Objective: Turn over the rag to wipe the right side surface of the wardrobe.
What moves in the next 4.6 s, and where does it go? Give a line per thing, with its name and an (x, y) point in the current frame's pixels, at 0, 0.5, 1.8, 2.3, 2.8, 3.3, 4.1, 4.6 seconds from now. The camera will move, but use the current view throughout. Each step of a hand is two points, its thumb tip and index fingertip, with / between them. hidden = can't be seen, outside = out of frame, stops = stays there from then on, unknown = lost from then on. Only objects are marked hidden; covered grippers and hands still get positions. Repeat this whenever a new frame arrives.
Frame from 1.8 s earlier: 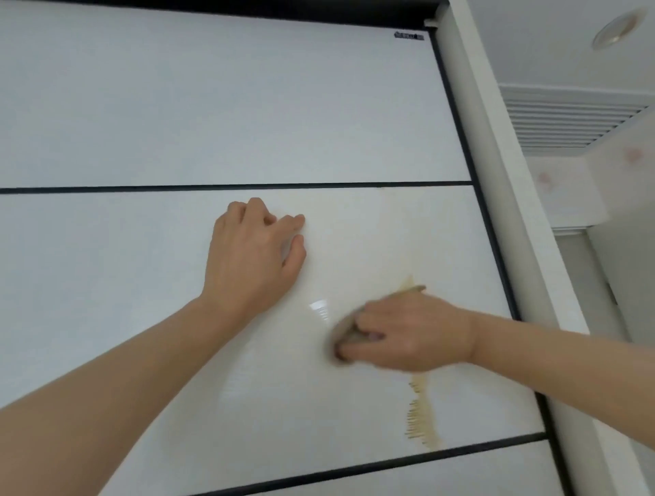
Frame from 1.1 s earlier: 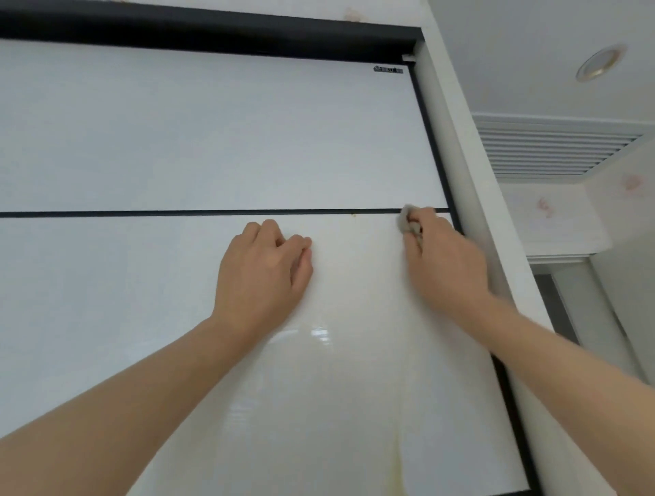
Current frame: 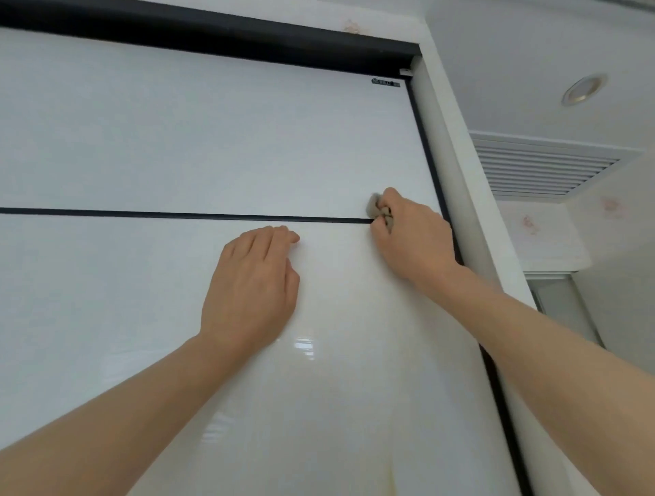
beige and pink rag: (379, 210) (423, 244) (357, 459) (470, 388) outside outside outside outside
left hand: (278, 263)/(289, 241) (322, 270)/(322, 263) (329, 286)/(326, 267) (338, 290)/(345, 263) outside outside outside outside/(326, 488)
right hand: (389, 213)/(386, 212) (437, 251)/(436, 238) (351, 490)/(348, 473) (462, 407)/(456, 367) outside outside outside outside

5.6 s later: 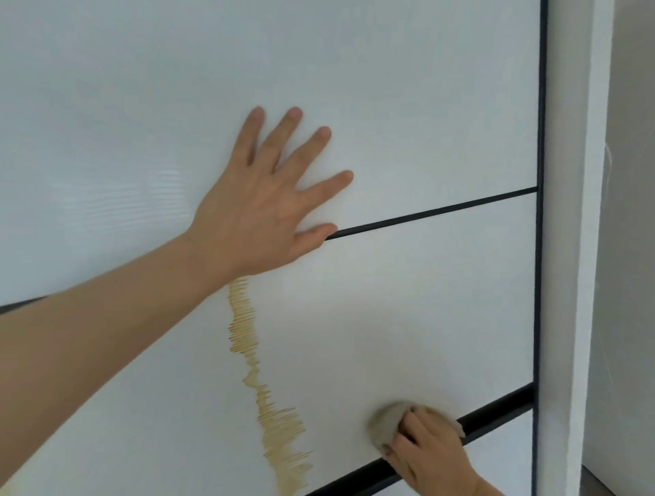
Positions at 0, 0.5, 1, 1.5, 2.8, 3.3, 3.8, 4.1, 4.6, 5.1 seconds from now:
beige and pink rag: (397, 424) (346, 409) (328, 321) (308, 297) outside (180, 430) (206, 272) outside outside (86, 474)
left hand: (331, 220)/(339, 167) (330, 210)/(338, 164) (324, 198)/(332, 164) (275, 177)/(303, 156) (167, 236)/(209, 205) (174, 236)/(205, 206) (58, 220)/(100, 200) (26, 238)/(66, 212) (18, 240)/(60, 213) (9, 238)/(59, 220)
right hand: (380, 429)/(390, 429) (338, 405)/(342, 412) (322, 331)/(328, 336) (293, 317)/(296, 316) outside (250, 360)/(230, 376) (196, 277)/(199, 269) outside outside (103, 459)/(110, 485)

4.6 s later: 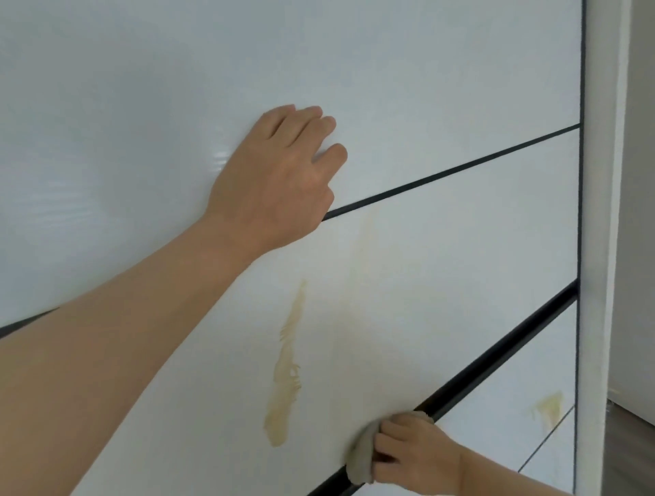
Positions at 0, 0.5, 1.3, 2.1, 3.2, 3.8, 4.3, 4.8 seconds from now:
beige and pink rag: (368, 447) (320, 373) (303, 363) (326, 241) (261, 235) (171, 257) outside outside
left hand: (314, 167)/(320, 150) (311, 166)/(321, 155) (206, 202)/(221, 175) (200, 205)/(213, 173) (85, 238)/(130, 217) outside/(40, 258) (10, 304)/(67, 257) outside/(48, 253)
right hand: (381, 426)/(368, 455) (327, 361)/(346, 375) (309, 362)/(312, 371) (317, 253)/(315, 245) (254, 250)/(251, 226) (172, 282)/(167, 251) (40, 413)/outside (22, 495)/outside

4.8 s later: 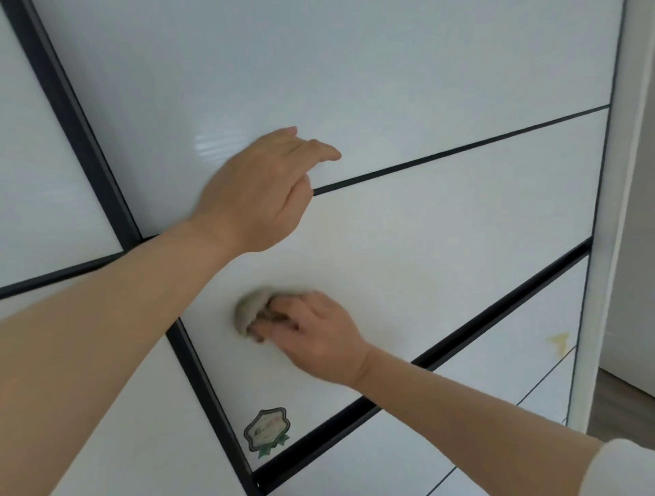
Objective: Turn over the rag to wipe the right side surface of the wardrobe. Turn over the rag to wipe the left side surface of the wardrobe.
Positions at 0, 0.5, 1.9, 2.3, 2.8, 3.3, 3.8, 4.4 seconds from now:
beige and pink rag: (257, 310) (299, 388) (360, 420) (389, 458) (423, 462) (416, 401) (337, 445) (447, 367)
left hand: (293, 170)/(324, 148) (341, 199)/(335, 164) (330, 382)/(337, 398) (360, 387)/(369, 402) (416, 424)/(407, 420) (345, 391)/(355, 377) (294, 467)/(308, 453) (356, 432)/(358, 401)
right hand: (273, 314)/(258, 311) (314, 381)/(304, 389) (412, 396)/(403, 384) (411, 426)/(387, 413) (418, 403)/(396, 411) (408, 410)/(419, 408) (358, 451)/(333, 432) (459, 376)/(439, 356)

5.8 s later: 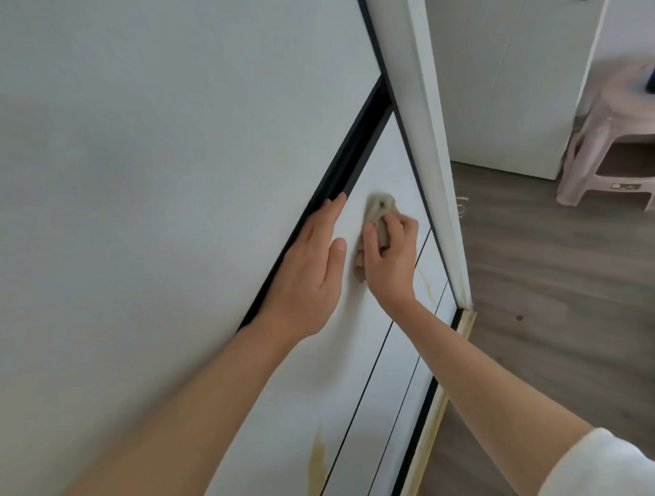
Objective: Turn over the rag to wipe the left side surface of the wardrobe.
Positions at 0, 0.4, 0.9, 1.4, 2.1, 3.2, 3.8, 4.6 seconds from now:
beige and pink rag: (376, 225) (415, 261) (422, 238) (408, 270) (393, 278) (384, 329) (371, 348) outside
left hand: (337, 238)/(339, 196) (340, 242)/(344, 195) (335, 244)/(346, 198) (313, 258)/(332, 198) (314, 251)/(330, 196) (326, 249)/(336, 208) (269, 371)/(280, 320) (263, 372)/(283, 326)
right hand: (375, 226)/(376, 219) (418, 259)/(408, 274) (429, 241)/(418, 249) (410, 261)/(407, 263) (397, 274)/(393, 273) (394, 324)/(390, 326) (375, 350)/(374, 349) (231, 455)/(225, 477)

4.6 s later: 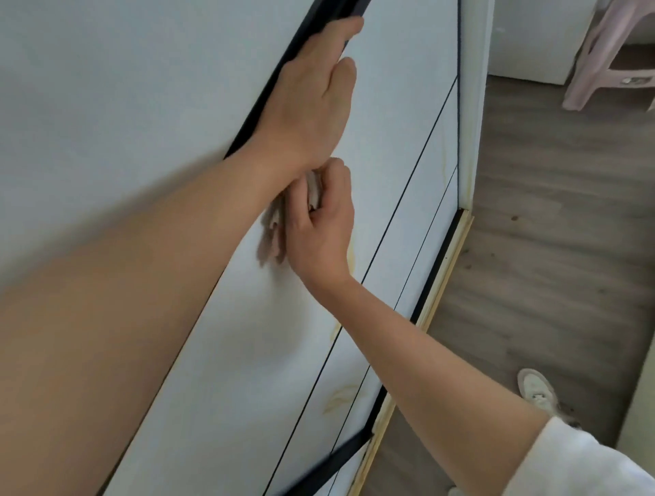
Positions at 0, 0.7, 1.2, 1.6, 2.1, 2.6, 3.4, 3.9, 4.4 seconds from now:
beige and pink rag: (280, 217) (314, 216) (299, 213) (353, 265) (306, 271) (340, 331) (176, 405) (308, 379) (254, 455)
left hand: (337, 63)/(352, 31) (334, 67)/(353, 40) (337, 65)/(352, 30) (339, 89)/(347, 57) (233, 285)/(241, 227) (237, 280)/(247, 221) (223, 269)/(244, 220) (233, 289)/(250, 236) (123, 446)/(140, 399)
right hand: (296, 177)/(295, 182) (321, 207)/(319, 208) (299, 190)/(302, 183) (361, 259)/(357, 258) (312, 267)/(314, 258) (348, 320)/(346, 318) (209, 329)/(215, 315) (314, 362)/(300, 373) (263, 415)/(261, 436)

